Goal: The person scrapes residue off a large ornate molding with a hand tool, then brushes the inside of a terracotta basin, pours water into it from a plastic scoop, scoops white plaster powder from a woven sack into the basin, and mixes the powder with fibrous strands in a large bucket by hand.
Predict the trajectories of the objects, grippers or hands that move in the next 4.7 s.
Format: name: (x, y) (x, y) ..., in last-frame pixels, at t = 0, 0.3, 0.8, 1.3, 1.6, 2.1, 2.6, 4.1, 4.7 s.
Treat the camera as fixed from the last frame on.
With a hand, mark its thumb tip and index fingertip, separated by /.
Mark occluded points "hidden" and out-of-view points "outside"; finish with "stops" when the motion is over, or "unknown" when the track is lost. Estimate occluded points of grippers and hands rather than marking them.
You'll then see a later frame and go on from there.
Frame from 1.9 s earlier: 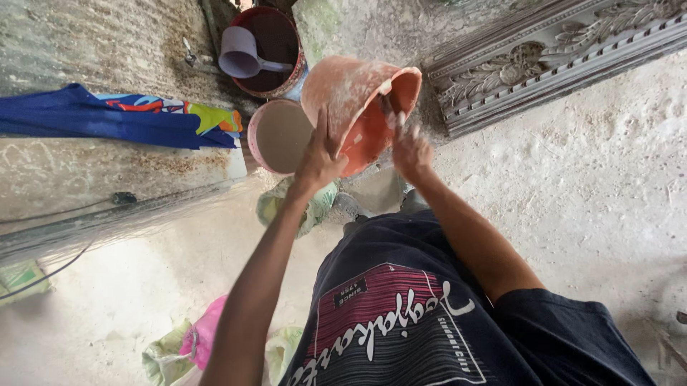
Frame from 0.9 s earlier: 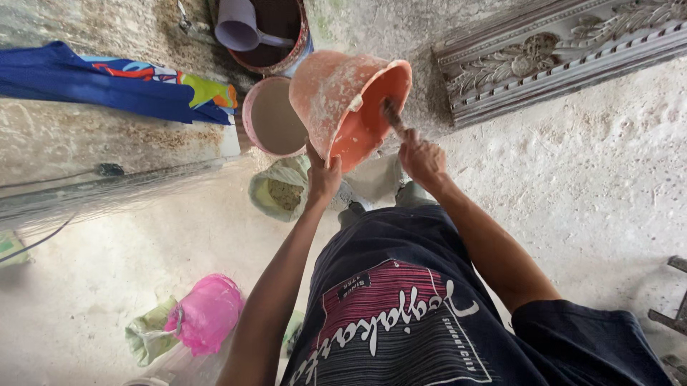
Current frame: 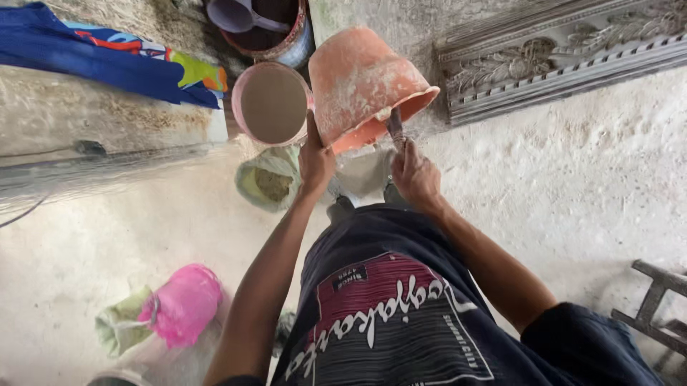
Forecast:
terracotta-colored plastic basin: (368, 88) (349, 97) (339, 86) (339, 94) (341, 102) (335, 109) (341, 95) (347, 99) (345, 101)
metal hand scraper: (396, 129) (395, 129) (359, 143) (349, 141) (340, 155) (374, 116) (388, 85) (384, 114) (349, 165)
left hand: (329, 138)/(305, 108) (319, 144)/(298, 123) (319, 140)/(311, 131) (336, 147)/(330, 142) (328, 147)/(308, 131) (321, 149)/(304, 139) (331, 146)/(293, 121) (327, 151)/(308, 130) (335, 157)/(319, 142)
right hand: (395, 167)/(401, 157) (393, 165)/(399, 155) (383, 167)/(382, 153) (362, 164)/(361, 158) (364, 171)/(357, 164) (373, 162)/(371, 146) (392, 120)/(396, 102) (384, 154)/(385, 146) (380, 173)/(384, 166)

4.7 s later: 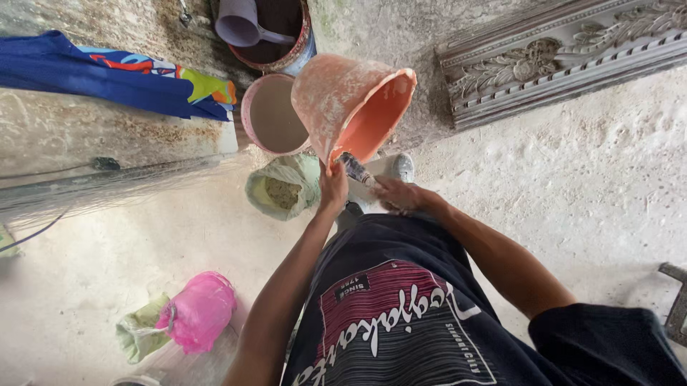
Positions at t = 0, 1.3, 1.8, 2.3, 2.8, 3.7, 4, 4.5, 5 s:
terracotta-colored plastic basin: (351, 107) (284, 102) (344, 111) (349, 97) (350, 101) (343, 103) (344, 104) (317, 97) (335, 103)
metal hand scraper: (357, 170) (382, 108) (361, 158) (369, 130) (381, 129) (367, 143) (360, 154) (393, 108) (358, 114)
left hand: (342, 163)/(326, 149) (286, 157)/(290, 159) (341, 148)/(302, 118) (338, 151)/(302, 123) (338, 155)/(298, 125) (342, 158)/(307, 143) (341, 157)/(307, 143) (304, 150)/(313, 148) (322, 159)/(295, 147)
right hand: (389, 178)/(392, 171) (386, 145)/(393, 136) (384, 160)/(382, 159) (389, 150)/(386, 142) (395, 160)/(391, 150) (391, 163)/(393, 154) (388, 171)/(387, 159) (400, 148)/(402, 144) (383, 127)/(384, 114)

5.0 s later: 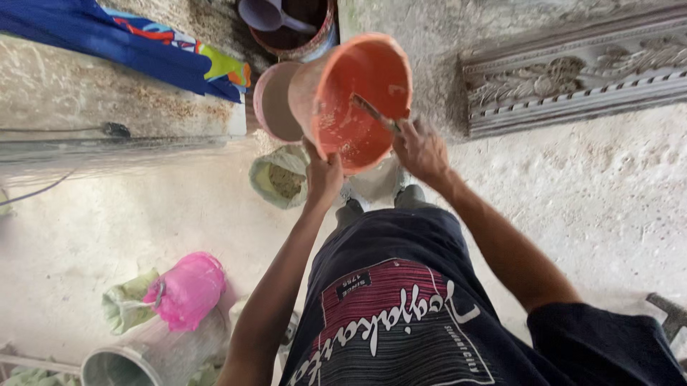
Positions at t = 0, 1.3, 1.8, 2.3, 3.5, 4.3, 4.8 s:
terracotta-colored plastic basin: (353, 101) (359, 111) (360, 113) (368, 120) (388, 126) (370, 94) (369, 97)
metal hand scraper: (375, 114) (372, 102) (368, 87) (359, 100) (364, 137) (371, 152) (380, 136)
left hand: (334, 155)/(308, 140) (350, 152)/(308, 130) (338, 162)/(304, 133) (334, 169)/(303, 137) (341, 136)/(336, 103) (363, 110)/(365, 66) (362, 113)/(363, 69)
right hand: (399, 130)/(401, 117) (382, 143)/(374, 119) (382, 122)/(378, 96) (362, 125)/(368, 127) (379, 139)/(376, 133) (389, 160)/(390, 158) (387, 159)/(387, 155)

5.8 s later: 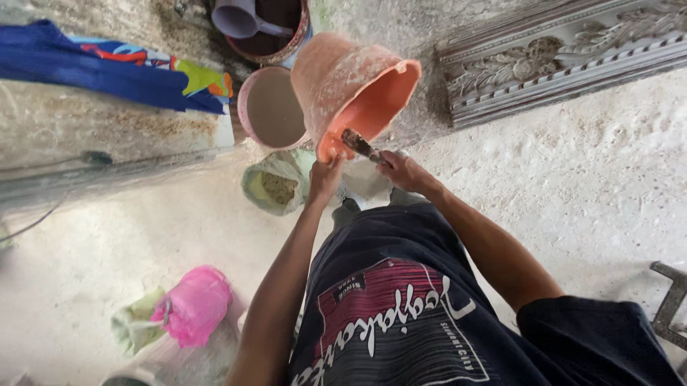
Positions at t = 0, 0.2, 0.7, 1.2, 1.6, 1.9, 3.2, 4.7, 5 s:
terracotta-colored plastic basin: (352, 93) (357, 88) (325, 81) (305, 112) (299, 113) (275, 124) (309, 136) (305, 98) (344, 73)
metal hand scraper: (362, 147) (406, 105) (371, 118) (378, 82) (371, 88) (344, 79) (357, 147) (427, 168) (423, 193)
left hand: (344, 154)/(339, 148) (341, 145)/(338, 132) (303, 141)/(312, 138) (290, 168)/(295, 172) (287, 170)/(289, 180) (262, 171)/(270, 170) (287, 135)/(276, 128) (270, 142)/(265, 125) (307, 115)/(312, 106)
right hand: (384, 158)/(386, 155) (408, 140)/(407, 142) (405, 139)/(404, 137) (384, 120)/(388, 119) (376, 111)/(379, 117) (364, 109)/(371, 102) (378, 167)/(378, 159) (425, 180)/(435, 170) (406, 175)/(406, 181)

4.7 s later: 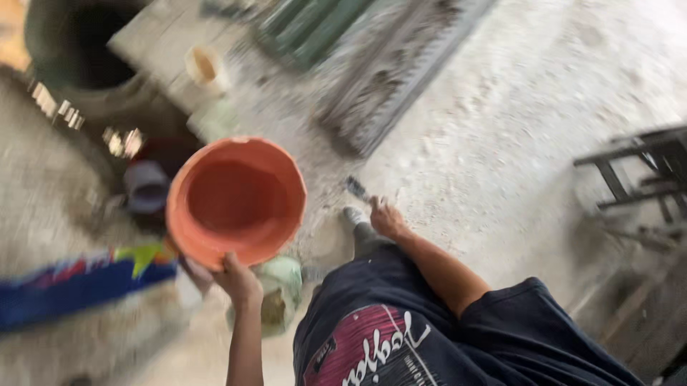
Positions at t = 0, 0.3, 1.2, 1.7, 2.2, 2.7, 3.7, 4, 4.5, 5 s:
terracotta-colored plastic basin: (236, 202) (256, 168) (210, 184) (256, 163) (275, 155) (285, 169) (259, 137) (257, 140) (274, 140) (307, 164)
metal hand scraper: (360, 191) (369, 209) (311, 263) (366, 176) (258, 42) (196, 21) stops
paintbrush with red-tipped handle: hidden outside outside outside outside outside outside outside (292, 132) (315, 171)
left hand: (228, 251)/(216, 243) (246, 213)/(247, 207) (220, 226)/(223, 215) (236, 203)/(249, 206) (276, 190)/(276, 191) (316, 179)/(311, 183) (292, 157)/(285, 160) (290, 165)/(283, 167) (276, 184)/(268, 184) (294, 195)/(265, 176)
right hand: (367, 203)/(368, 192) (350, 208)/(354, 212) (330, 238)/(317, 232) (365, 192)/(370, 183) (277, 68)/(264, 47) (220, 21)/(214, 17) outside outside (311, 143)/(298, 142) (296, 169)/(290, 161)

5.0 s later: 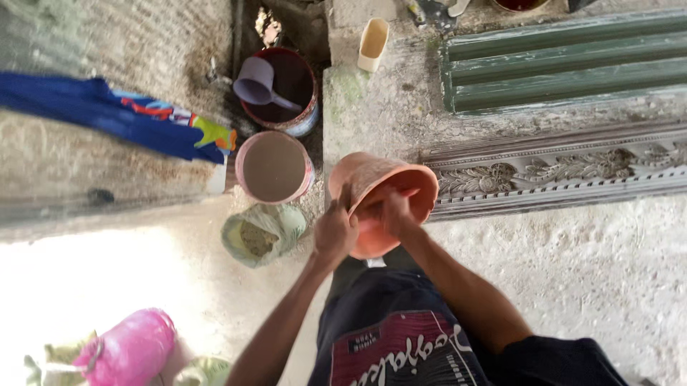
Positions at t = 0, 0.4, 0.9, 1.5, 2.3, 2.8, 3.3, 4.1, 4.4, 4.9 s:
terracotta-colored plastic basin: (381, 200) (379, 183) (378, 186) (369, 207) (350, 208) (352, 206) (352, 204) (346, 206) (341, 207) (350, 206)
paintbrush with red-tipped handle: (382, 204) (360, 185) (357, 190) (401, 237) (345, 228) (365, 227) (396, 214) (371, 198) (378, 205) (392, 215)
left hand: (349, 213)/(342, 179) (342, 181)/(341, 146) (339, 200)/(333, 172) (342, 249)/(324, 218) (324, 236)/(300, 206) (323, 234)/(301, 207) (325, 235)/(301, 210) (328, 235)/(300, 211) (314, 245)/(290, 223) (323, 243)/(297, 217)
right hand: (370, 186)/(372, 175) (368, 194)/(357, 188) (364, 200)/(360, 184) (391, 225)/(389, 219) (354, 197)/(353, 192) (364, 209)/(367, 198) (385, 218)/(383, 216) (349, 201)/(350, 194) (363, 212)/(364, 203) (381, 225)/(382, 218)

